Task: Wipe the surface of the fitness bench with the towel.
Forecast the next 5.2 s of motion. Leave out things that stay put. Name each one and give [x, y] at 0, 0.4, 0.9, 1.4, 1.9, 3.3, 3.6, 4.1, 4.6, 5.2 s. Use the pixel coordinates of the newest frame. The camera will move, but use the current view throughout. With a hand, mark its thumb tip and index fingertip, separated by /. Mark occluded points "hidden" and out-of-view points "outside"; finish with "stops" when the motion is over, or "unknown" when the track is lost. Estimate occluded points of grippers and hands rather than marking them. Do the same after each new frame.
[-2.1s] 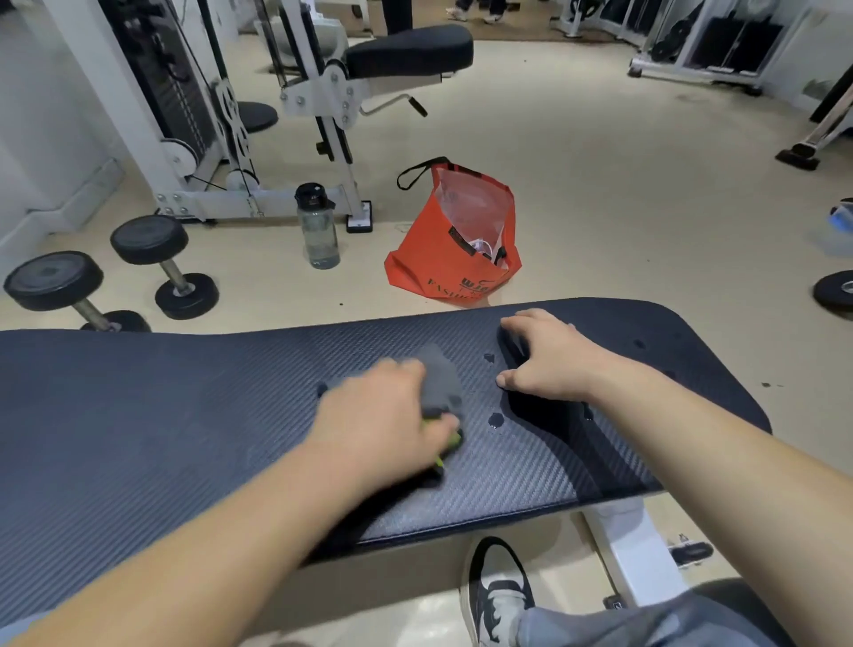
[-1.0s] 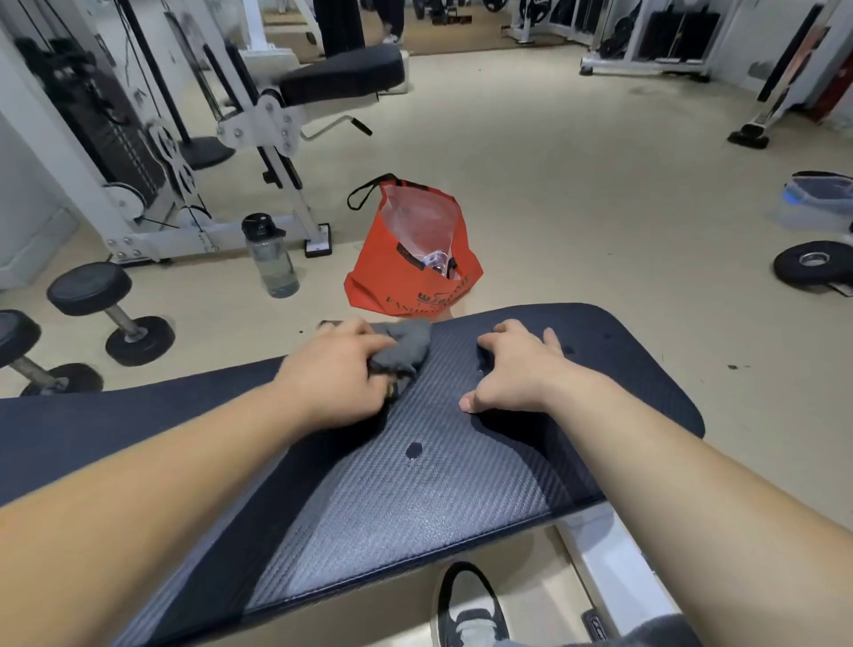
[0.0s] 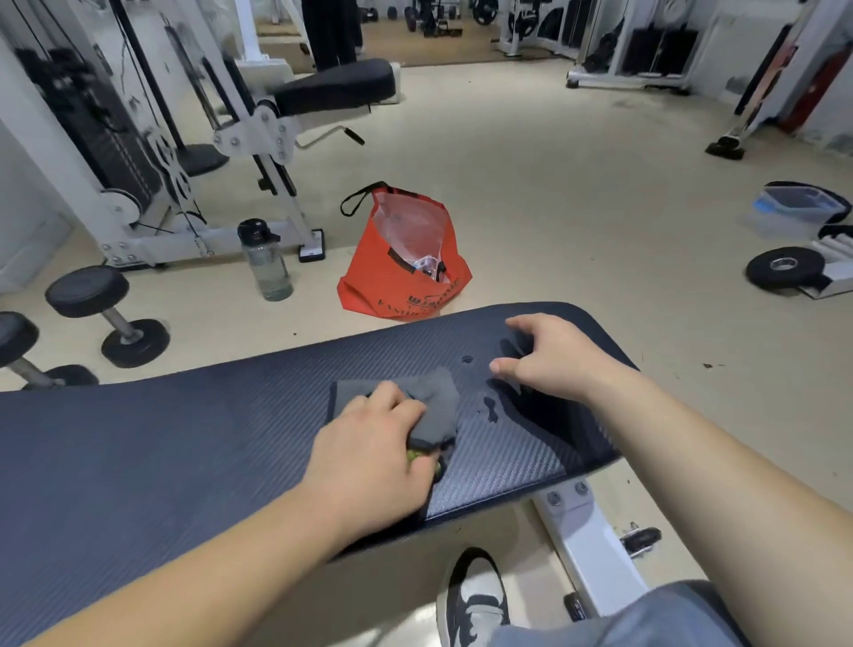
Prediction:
gray and green towel: [407, 411] [415, 408] [438, 385] [410, 322] [474, 345] [604, 384] [554, 356] [552, 299] [545, 303] [526, 338]
left hand: [433, 448]/[428, 416] [452, 436]/[431, 426] [455, 406]/[434, 395] [426, 333]/[415, 329] [493, 378]/[489, 351] [620, 402]/[599, 391] [578, 371]/[555, 365] [565, 317]/[557, 302] [549, 319]/[548, 300] [535, 368]/[541, 338]
right hand: [489, 366]/[506, 318] [557, 364]/[576, 327] [535, 411]/[576, 376] [533, 401]/[572, 363] [534, 402]/[573, 362] [644, 361]/[615, 358] [637, 355]/[618, 365] [649, 327]/[649, 370] [677, 322]/[637, 351] [642, 327]/[655, 366]

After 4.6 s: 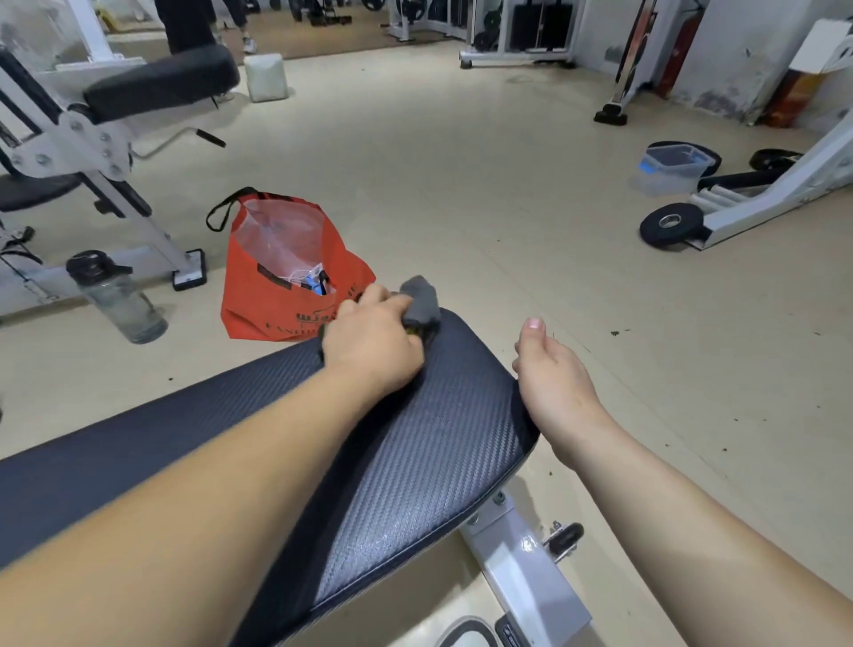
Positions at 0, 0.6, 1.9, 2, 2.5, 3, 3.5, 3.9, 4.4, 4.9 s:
gray and green towel: [403, 312] [369, 365] [452, 491] [421, 507] [373, 469] [382, 350] [435, 333] [413, 346] [417, 333] [373, 353]
left hand: [406, 332]/[408, 307] [382, 403]/[391, 361] [448, 549]/[482, 499] [416, 547]/[438, 503] [300, 392]/[298, 405] [383, 364]/[381, 335] [447, 342]/[438, 323] [401, 360]/[408, 332] [422, 336]/[410, 322] [371, 368]/[375, 339]
right hand: [537, 317]/[505, 355] [498, 331]/[514, 378] [469, 332]/[478, 378] [432, 344]/[437, 378] [385, 386]/[403, 379] [476, 359]/[476, 368] [520, 328]/[524, 370] [510, 329]/[526, 374] [514, 327]/[505, 354] [478, 333]/[476, 367]

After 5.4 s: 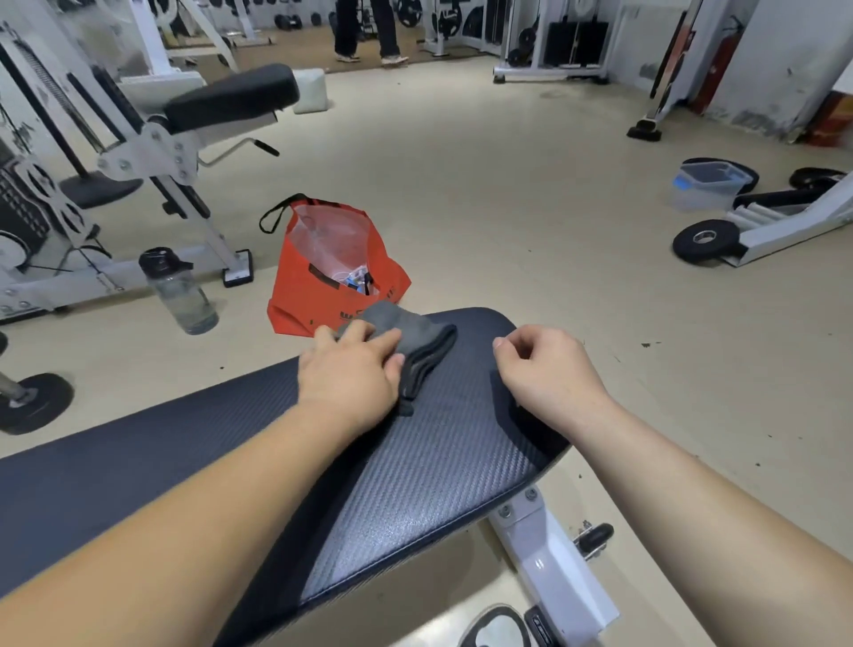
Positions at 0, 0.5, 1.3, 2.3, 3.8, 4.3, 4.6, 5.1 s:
gray and green towel: [397, 344] [306, 404] [154, 424] [42, 488] outside outside outside outside
left hand: [401, 353]/[397, 332] [313, 419]/[301, 390] [159, 431]/[151, 407] [63, 485]/[33, 461] outside outside/[60, 587] outside outside
right hand: [500, 337]/[502, 364] [421, 360]/[428, 371] [277, 389]/[288, 387] [194, 390]/[200, 392] outside outside/[10, 463] [66, 450]/[71, 435] outside

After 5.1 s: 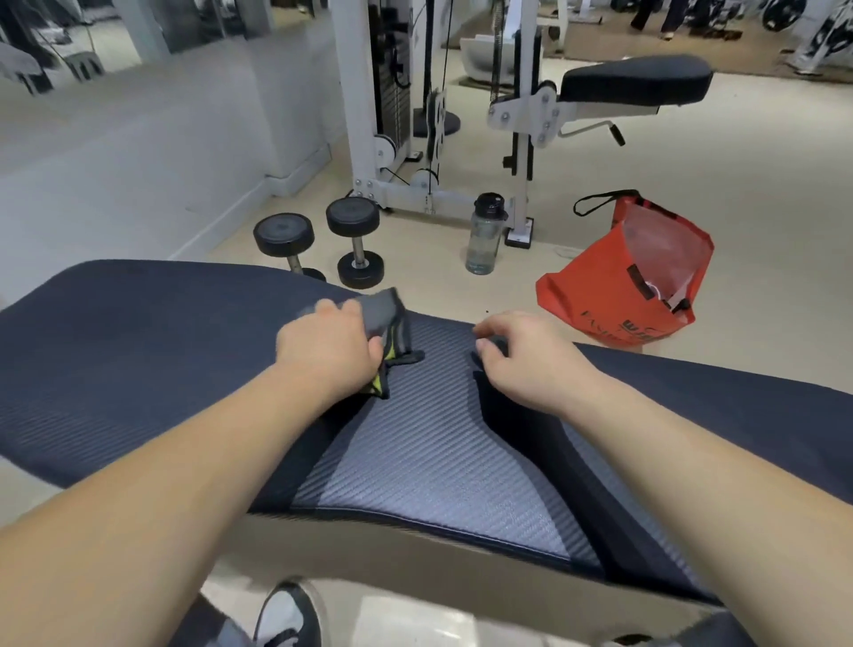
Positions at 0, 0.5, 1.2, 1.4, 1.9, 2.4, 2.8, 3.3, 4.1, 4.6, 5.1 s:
gray and green towel: [371, 334] [297, 393] [437, 373] [405, 365] [439, 331] [272, 421] [325, 379] [426, 378] [264, 363] [272, 335] [245, 338]
left hand: [377, 334]/[347, 321] [314, 398]/[292, 387] [452, 365]/[435, 353] [376, 357]/[379, 338] [303, 349]/[307, 335] [203, 377]/[233, 365] [181, 387]/[215, 373] [176, 439]/[212, 426] [132, 379]/[163, 362] [92, 395]/[130, 378] [2, 415]/[48, 389]
right hand: [483, 341]/[475, 335] [423, 346]/[413, 322] [456, 319]/[440, 309] [418, 354]/[423, 366] [421, 339]/[437, 322] [264, 461]/[267, 413] [296, 414]/[315, 381] [412, 398]/[438, 375] [244, 395]/[260, 365] [244, 358]/[271, 337] [221, 359]/[249, 347]

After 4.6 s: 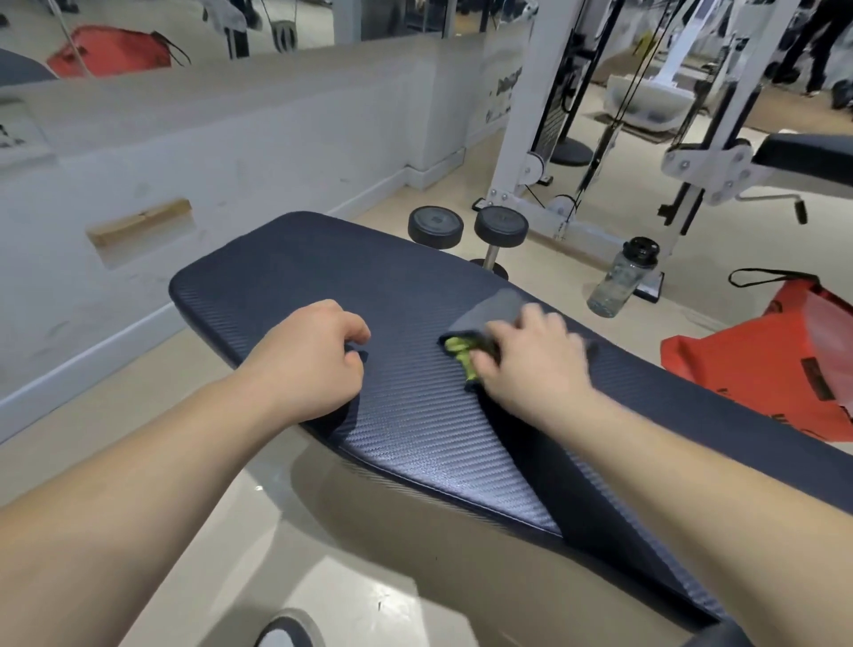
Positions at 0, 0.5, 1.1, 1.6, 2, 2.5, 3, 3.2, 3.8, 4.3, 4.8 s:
gray and green towel: [496, 334] [471, 328] [432, 286] [265, 316] [247, 251] [303, 229] [424, 316] [366, 355] [441, 311] [381, 301] [348, 380]
left hand: [345, 345]/[369, 338] [277, 342]/[306, 327] [219, 340]/[248, 320] [141, 336]/[175, 299] [138, 327]/[148, 290] [197, 311]/[215, 286] [259, 315]/[286, 301] [269, 315]/[298, 304] [275, 331]/[309, 320] [242, 348]/[282, 326] [283, 356]/[288, 349]
right hand: [470, 349]/[486, 334] [449, 344]/[463, 338] [418, 291]/[432, 280] [245, 332]/[267, 314] [220, 255]/[249, 253] [291, 236]/[304, 227] [393, 317]/[422, 312] [326, 372]/[360, 356] [416, 317]/[437, 306] [363, 316]/[383, 301] [317, 413]/[351, 377]

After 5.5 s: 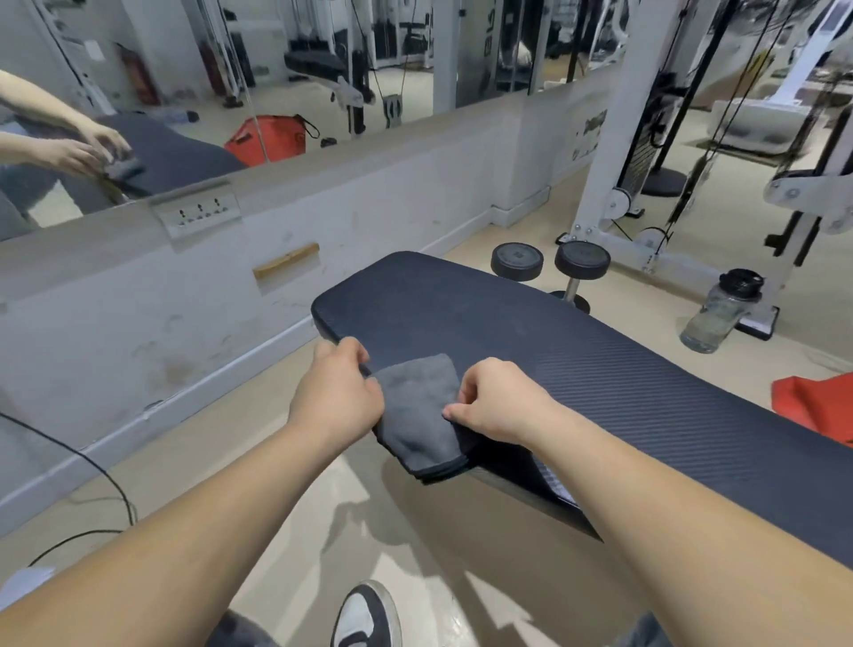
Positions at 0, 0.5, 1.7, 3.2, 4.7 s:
gray and green towel: [421, 414] [451, 440] [332, 297] [564, 293] [782, 410]
left hand: [374, 378]/[369, 368] [466, 449]/[416, 438] [332, 281]/[325, 286] [562, 283]/[550, 290] [779, 407]/[765, 402]
right hand: [444, 411]/[468, 411] [466, 371]/[485, 396] [394, 293]/[404, 300] [658, 336]/[666, 358] outside

